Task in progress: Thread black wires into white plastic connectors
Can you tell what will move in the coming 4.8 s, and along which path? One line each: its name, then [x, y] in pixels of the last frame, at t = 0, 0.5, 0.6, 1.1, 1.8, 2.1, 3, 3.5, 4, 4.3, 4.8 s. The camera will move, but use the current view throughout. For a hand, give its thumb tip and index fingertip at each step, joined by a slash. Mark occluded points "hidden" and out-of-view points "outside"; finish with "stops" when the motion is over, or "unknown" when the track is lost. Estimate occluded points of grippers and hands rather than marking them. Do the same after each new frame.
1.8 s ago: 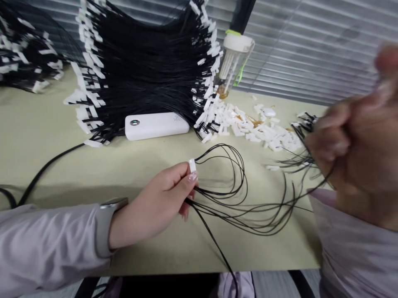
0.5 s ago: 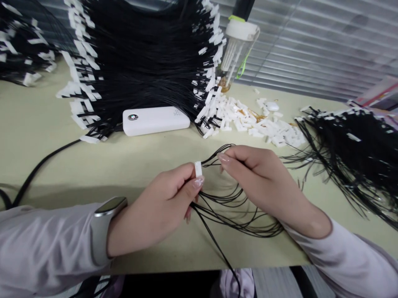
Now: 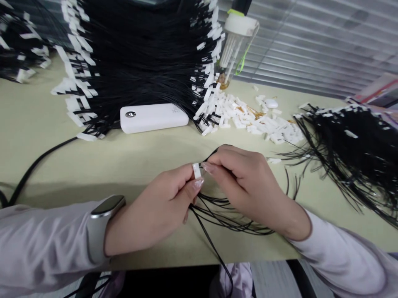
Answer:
black wire harness with white connectors: [211, 195] [201, 165] [200, 164] [208, 160] [214, 173] [211, 177] [211, 181] [210, 183] [210, 184] stops
left hand: [203, 181]/[198, 198] [196, 160]/[187, 175] [192, 158]/[185, 173] [187, 157]/[187, 170] [190, 159]/[190, 173] [190, 160]/[191, 175] [193, 162]/[196, 175] [194, 165]/[193, 179] [195, 164]/[193, 181] [196, 163]/[193, 183] [198, 166]/[194, 182]
right hand: [213, 167]/[210, 176] [209, 181]/[203, 189] [205, 181]/[208, 194] [224, 174]/[227, 182] [244, 149]/[232, 144] [223, 164]/[219, 172] [220, 169]/[216, 174] [221, 170]/[215, 176] [218, 173]/[212, 175] [220, 173]/[218, 182] [224, 173]/[225, 182]

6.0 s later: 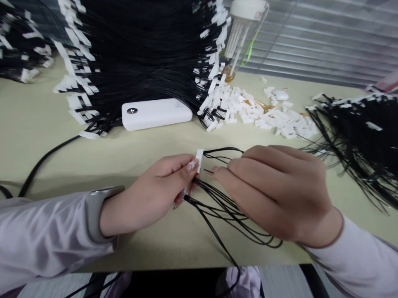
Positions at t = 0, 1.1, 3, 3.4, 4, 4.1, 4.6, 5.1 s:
black wire harness with white connectors: [213, 187] [213, 191] [216, 178] [224, 183] [211, 174] [211, 175] [210, 177] [212, 178]
left hand: [199, 164]/[192, 185] [202, 167]/[199, 188] [188, 161]/[187, 180] [190, 160]/[190, 178] [192, 159]/[194, 176] [192, 157]/[194, 176] [193, 160]/[190, 182] [195, 162]/[196, 179]
right hand: [224, 178]/[227, 185] [218, 176]/[218, 180] unknown

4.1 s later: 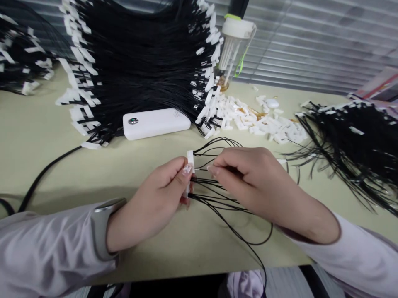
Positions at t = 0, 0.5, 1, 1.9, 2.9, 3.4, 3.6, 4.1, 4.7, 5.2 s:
left hand: [194, 166]/[196, 183] [195, 168]/[193, 189] [197, 170]/[198, 186] [187, 165]/[188, 186] [192, 169]/[188, 192] [188, 165]/[188, 184] [188, 166]/[188, 185] [192, 166]/[193, 186] [191, 164]/[191, 184] [193, 167]/[191, 189]
right hand: [219, 170]/[221, 181] [217, 173]/[218, 184] [218, 171]/[220, 183] [222, 197]/[219, 202] [213, 197]/[229, 213] unknown

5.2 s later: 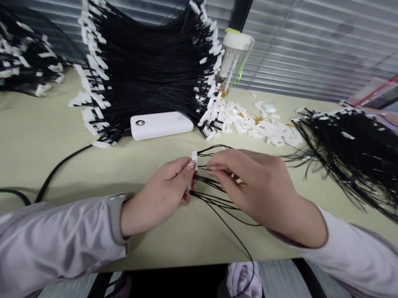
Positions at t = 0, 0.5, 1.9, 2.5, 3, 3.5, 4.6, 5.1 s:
black wire harness with white connectors: [211, 181] [212, 178] [206, 176] [204, 176] [205, 177] [216, 177] [211, 179] [209, 179]
right hand: [223, 170]/[213, 168] [226, 168]/[218, 169] [219, 193]/[220, 208] [204, 197]/[205, 208] [217, 199]/[217, 211] outside [221, 165]/[227, 180] [212, 163]/[212, 173]

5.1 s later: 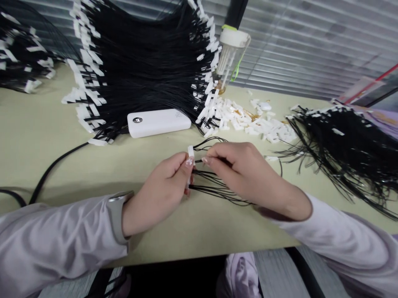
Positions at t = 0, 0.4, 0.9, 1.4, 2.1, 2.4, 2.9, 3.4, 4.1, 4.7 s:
black wire harness with white connectors: [208, 174] [217, 161] [219, 165] [222, 179] [209, 179] [208, 180] [208, 181] [208, 184] [212, 176] [209, 179]
left hand: [195, 160]/[194, 176] [188, 153]/[187, 164] [187, 154]/[188, 167] [194, 161]/[195, 179] [197, 163]/[199, 181] [196, 162]/[195, 184] [197, 162]/[198, 182] [200, 166]/[198, 188] [193, 158]/[194, 175] [199, 160]/[199, 177]
right hand: [211, 158]/[211, 168] [274, 186]/[276, 188] [355, 141]/[357, 120] [239, 166]/[237, 169] [216, 170]/[211, 171] [218, 173]/[209, 174] [215, 174]/[216, 179] [210, 181]/[219, 187] [227, 168]/[223, 173] [219, 171]/[216, 175]

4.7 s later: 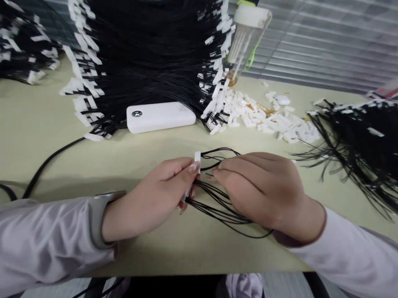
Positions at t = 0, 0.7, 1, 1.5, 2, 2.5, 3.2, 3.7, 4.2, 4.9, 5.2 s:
black wire harness with white connectors: [213, 187] [216, 183] [218, 167] [215, 166] [209, 158] [217, 168] [215, 182] [213, 184] [212, 186] [221, 186] [238, 211]
left hand: [201, 164]/[201, 183] [199, 163]/[198, 180] [191, 153]/[190, 165] [186, 155]/[189, 168] [184, 152]/[184, 164] [191, 156]/[193, 173] [200, 166]/[202, 181] [201, 167]/[199, 184] [200, 165]/[196, 186] [201, 171]/[199, 190] [211, 177]/[210, 193]
right hand: [225, 179]/[221, 182] [227, 166]/[227, 166] [268, 216]/[277, 214] [255, 194]/[259, 188] [273, 185]/[270, 182] unknown

